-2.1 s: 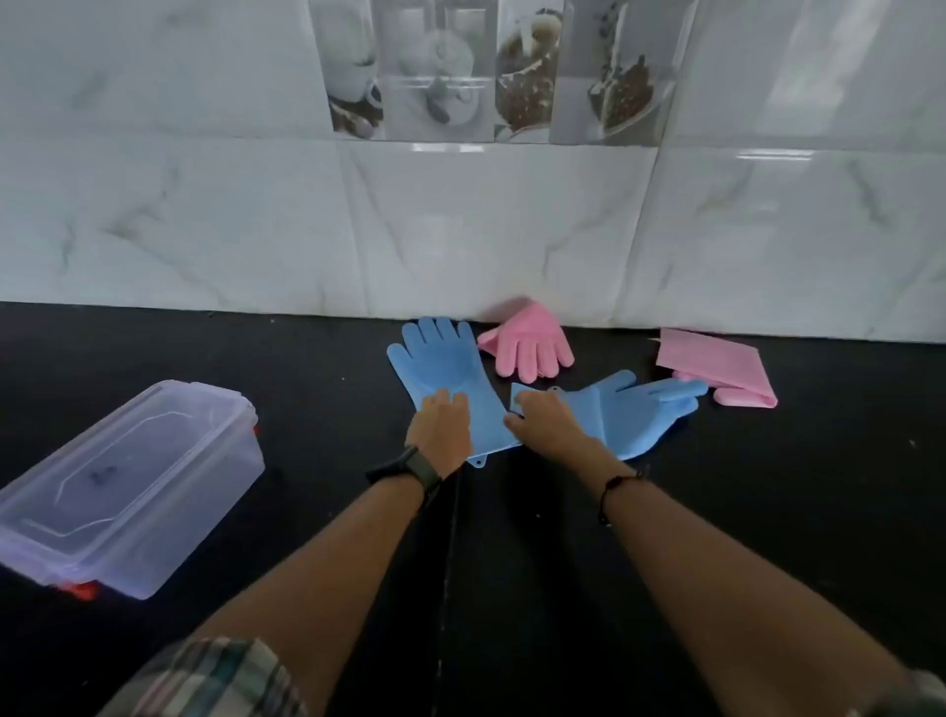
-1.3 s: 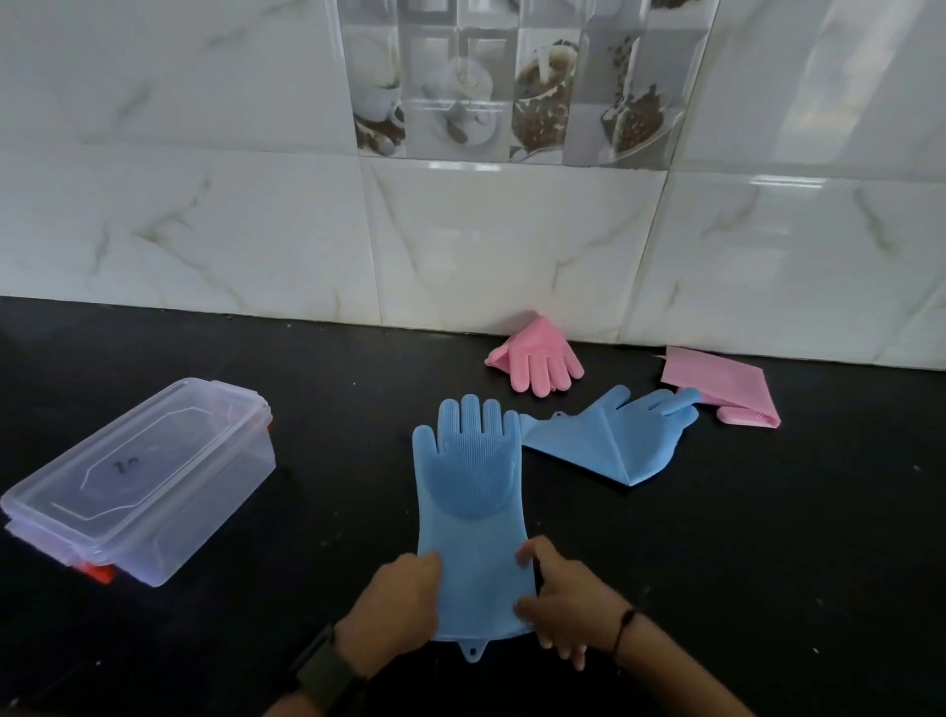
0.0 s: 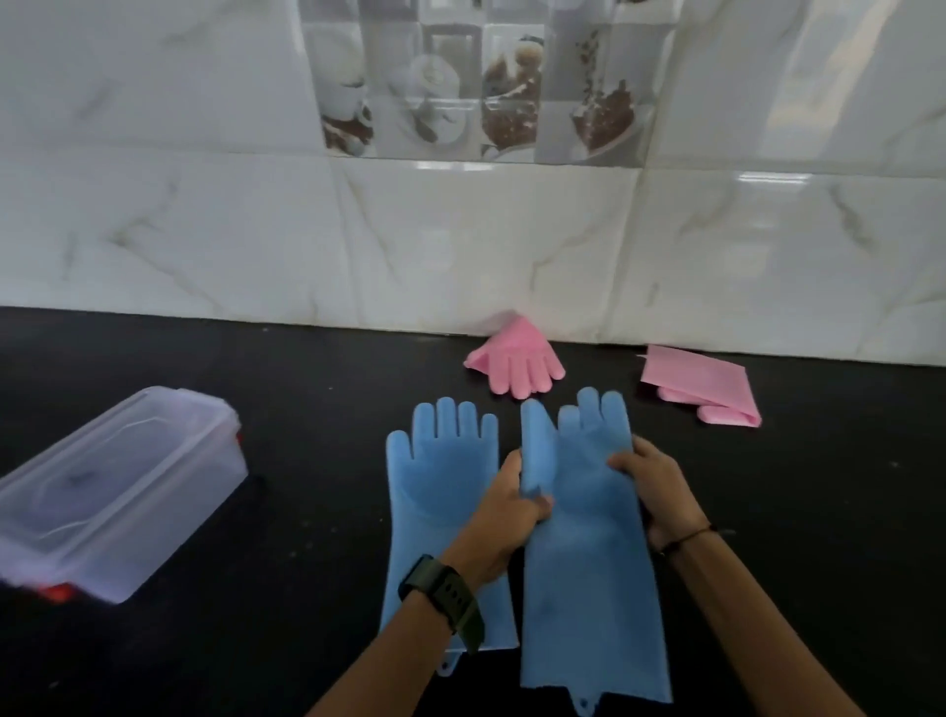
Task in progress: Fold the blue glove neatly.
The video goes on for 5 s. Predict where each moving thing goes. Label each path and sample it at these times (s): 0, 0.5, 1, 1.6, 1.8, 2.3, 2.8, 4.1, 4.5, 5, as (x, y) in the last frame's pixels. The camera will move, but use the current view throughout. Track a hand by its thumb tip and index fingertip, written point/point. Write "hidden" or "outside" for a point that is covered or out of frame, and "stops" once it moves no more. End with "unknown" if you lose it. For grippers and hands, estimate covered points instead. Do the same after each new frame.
blue rubber glove: (440, 510) (440, 510) (440, 510) (444, 511) (445, 511) (448, 512) (445, 507) (452, 422) (446, 420) (496, 514)
blue rubber glove: (588, 547) (444, 511) (442, 530) (444, 544) (444, 544) (440, 451) (438, 441) hidden hidden hidden
left hand: (551, 499)/(553, 455) (415, 493)/(421, 474) (418, 549)/(413, 526) (390, 577)/(395, 566) (401, 576)/(426, 545) (395, 521)/(405, 516) (373, 519)/(419, 499) (417, 407)/(410, 389) (412, 391)/(393, 401) (463, 485)/(457, 511)
right hand: (604, 464)/(587, 441) (481, 456)/(476, 454) (475, 530)/(498, 493) (494, 573)/(500, 526) (511, 612)/(486, 573) (492, 504)/(485, 511) (503, 551)/(474, 508) (493, 394)/(503, 390) (455, 402)/(498, 422) (521, 486)/(525, 504)

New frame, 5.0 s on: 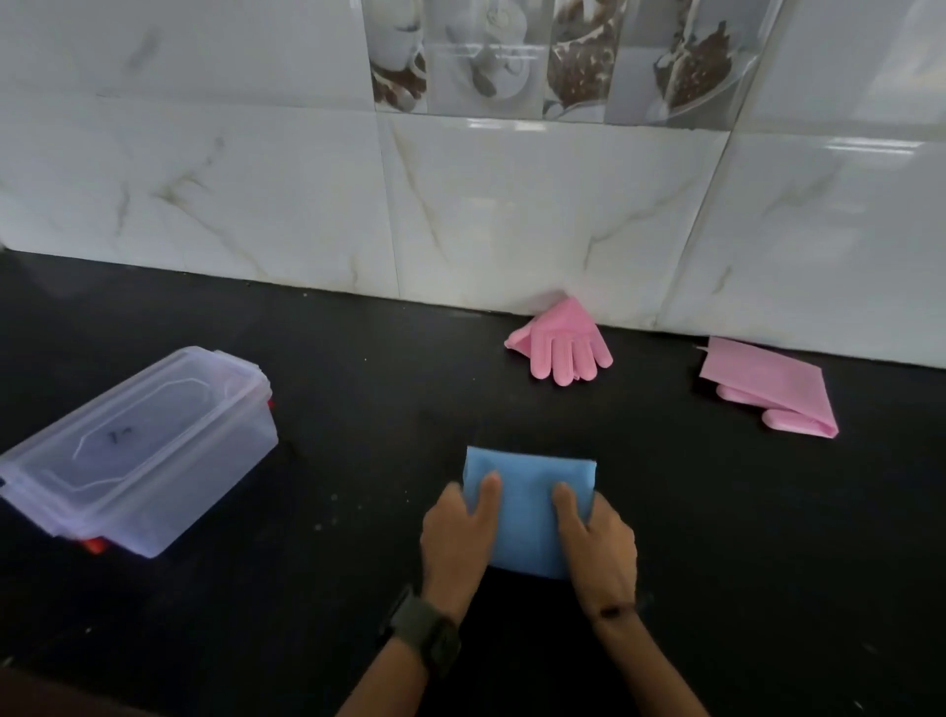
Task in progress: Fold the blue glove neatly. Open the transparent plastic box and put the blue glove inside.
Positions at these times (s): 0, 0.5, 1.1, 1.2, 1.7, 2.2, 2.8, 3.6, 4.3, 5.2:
blue rubber glove: (528, 509) (527, 584) (527, 584) (527, 584) (527, 584) (527, 584) (527, 584) (527, 584) (543, 580) (543, 472)
transparent plastic box: (151, 473) (151, 473) (179, 464) (181, 463) (210, 441) (403, 427) (398, 440) stops
transparent plastic lid: (130, 429) (130, 429) (125, 424) (128, 424) (177, 398) (398, 371) (399, 382) (323, 581) stops
left hand: (493, 473)/(485, 499) (396, 459)/(335, 444) outside/(44, 509) (11, 480)/(53, 499) (97, 461)/(87, 465) (312, 403)/(306, 401) (288, 402)/(287, 417) (204, 563)/(225, 528) (495, 565)/(478, 546) (510, 491)/(490, 489)
right hand: (556, 481)/(558, 499) (537, 445)/(574, 449) (146, 358)/(174, 408) (168, 350)/(196, 388) (263, 361)/(271, 364) (474, 397)/(476, 387) (480, 403)/(488, 412) (389, 578)/(393, 547) (591, 580)/(622, 603) (586, 496)/(582, 482)

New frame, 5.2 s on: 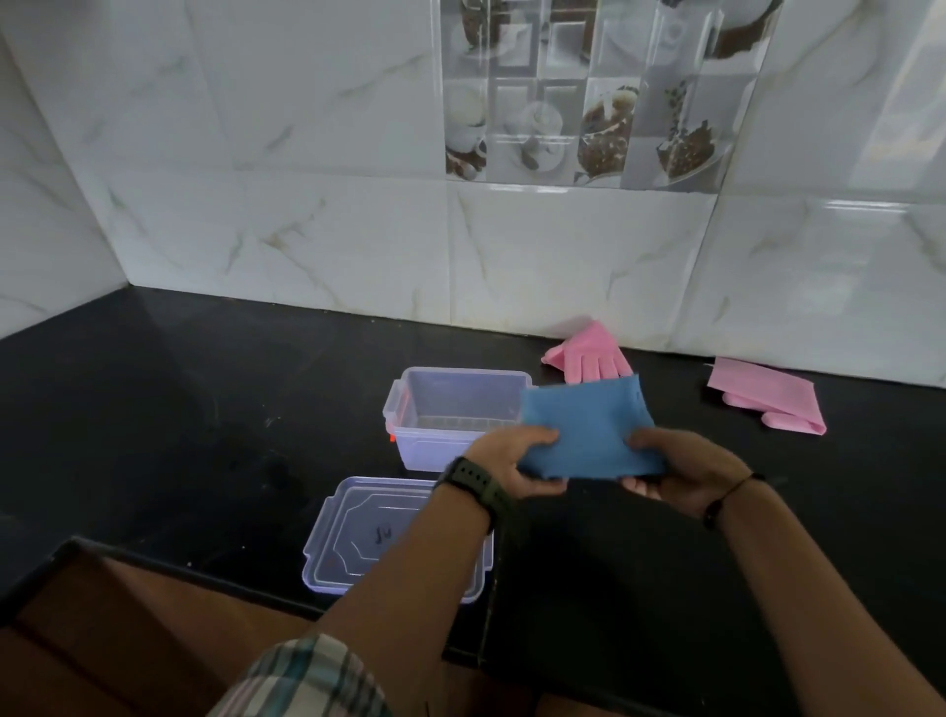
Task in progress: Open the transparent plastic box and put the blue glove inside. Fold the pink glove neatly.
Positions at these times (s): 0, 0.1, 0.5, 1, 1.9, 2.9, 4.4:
blue rubber glove: (587, 429) (561, 372) (465, 390) (474, 416) stops
pink rubber glove: (769, 395) (769, 395) (769, 395) (769, 395) (774, 376) (738, 421) (752, 386)
pink rubber glove: (588, 355) (588, 355) (588, 355) (588, 355) (588, 355) (588, 355) (638, 318)
left hand: (565, 438)/(549, 439) (535, 389)/(530, 380) (432, 399)/(440, 391) (478, 349)/(479, 354) (712, 378)/(708, 378) (704, 467)/(707, 457) (621, 365)/(625, 348)
right hand: (619, 447)/(615, 440) (593, 395)/(590, 382) (491, 415)/(494, 405) (521, 371)/(525, 374) (769, 396)/(779, 403) (753, 508)/(779, 479) (646, 278)/(649, 283)

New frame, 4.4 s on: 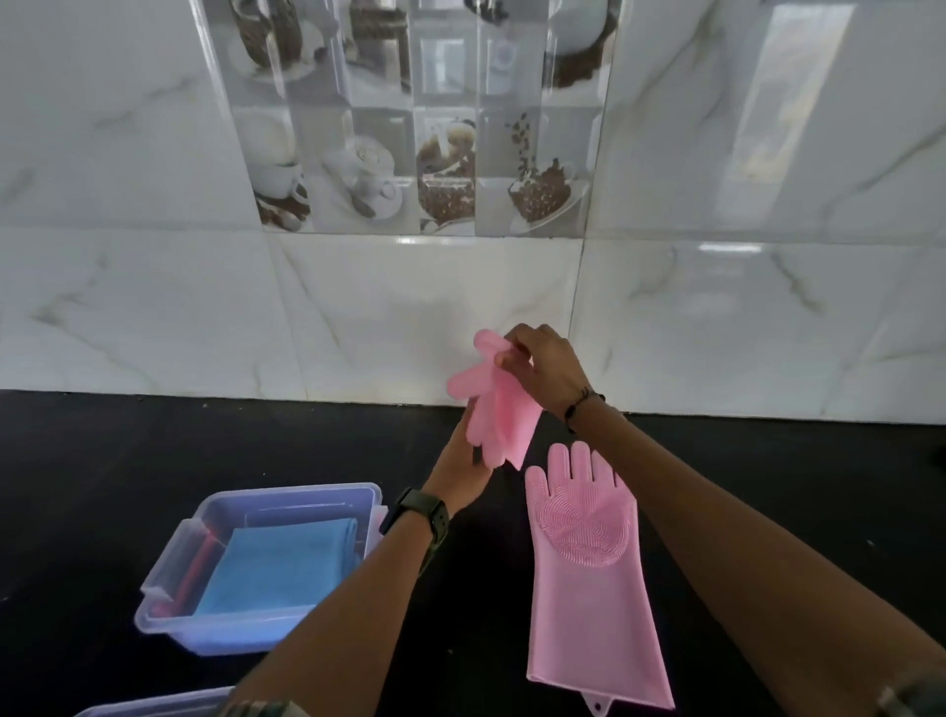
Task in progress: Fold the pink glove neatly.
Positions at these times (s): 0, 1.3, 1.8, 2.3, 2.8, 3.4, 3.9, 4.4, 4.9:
pink rubber glove: (591, 577) (591, 577) (591, 577) hidden hidden (598, 530) (598, 519) (600, 447) (589, 454)
pink rubber glove: (500, 399) (582, 549) (584, 571) (589, 567) (588, 570) (581, 471) (581, 470) hidden hidden
left hand: (489, 455)/(496, 430) (550, 510)/(559, 498) (557, 530)/(548, 524) (527, 592)/(522, 560) (532, 609)/(556, 603) (543, 518)/(519, 488) (538, 527)/(561, 515) (542, 436)/(540, 454) (542, 427)/(515, 456)
right hand: (502, 351)/(508, 354) (619, 503)/(611, 489) (619, 525)/(646, 524) (641, 622)/(658, 579) (674, 711)/(638, 655) (634, 530)/(643, 502) (632, 548)/(601, 516) (642, 432)/(632, 450) (604, 448)/(634, 465)

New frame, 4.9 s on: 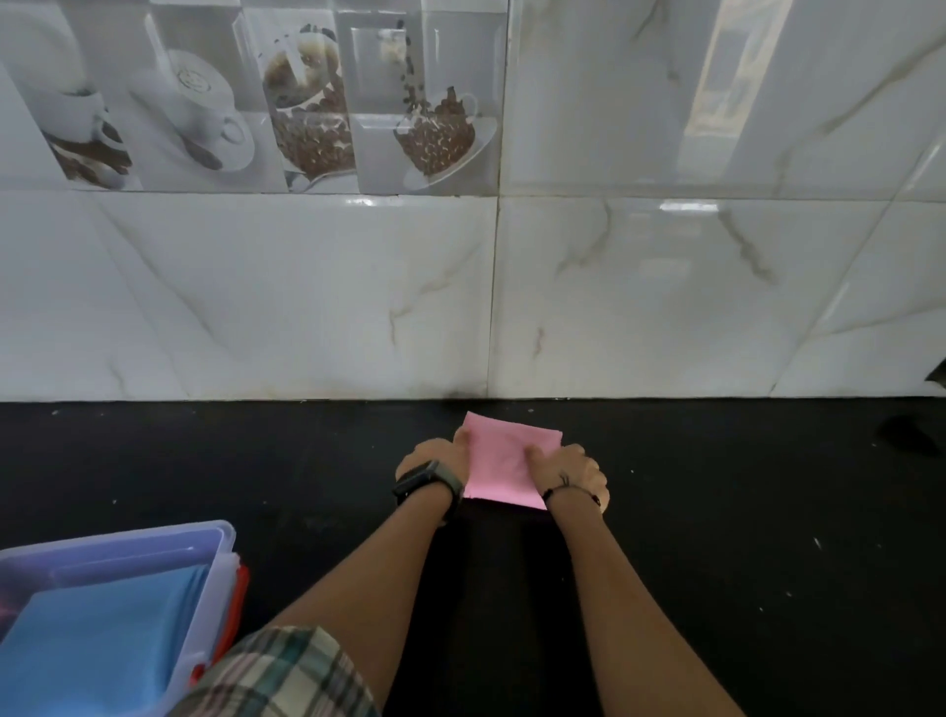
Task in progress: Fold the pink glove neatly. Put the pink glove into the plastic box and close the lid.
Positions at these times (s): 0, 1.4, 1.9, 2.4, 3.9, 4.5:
blue rubber glove: (96, 643) (96, 643) (96, 643) (96, 643) (96, 643) outside
pink rubber glove: (507, 461) (69, 650) (76, 636) (76, 636) (76, 636) (136, 652)
transparent plastic box: (115, 624) (115, 624) (115, 624) (115, 624) (102, 673) (153, 678)
transparent plastic lid: outside outside outside outside (185, 566) (231, 575)
left hand: (463, 424)/(436, 455) outside outside outside outside (17, 593)/(50, 598)
right hand: (534, 445)/(569, 461) (108, 605)/(207, 538) outside outside (220, 554)/(246, 555) (269, 552)/(299, 562)

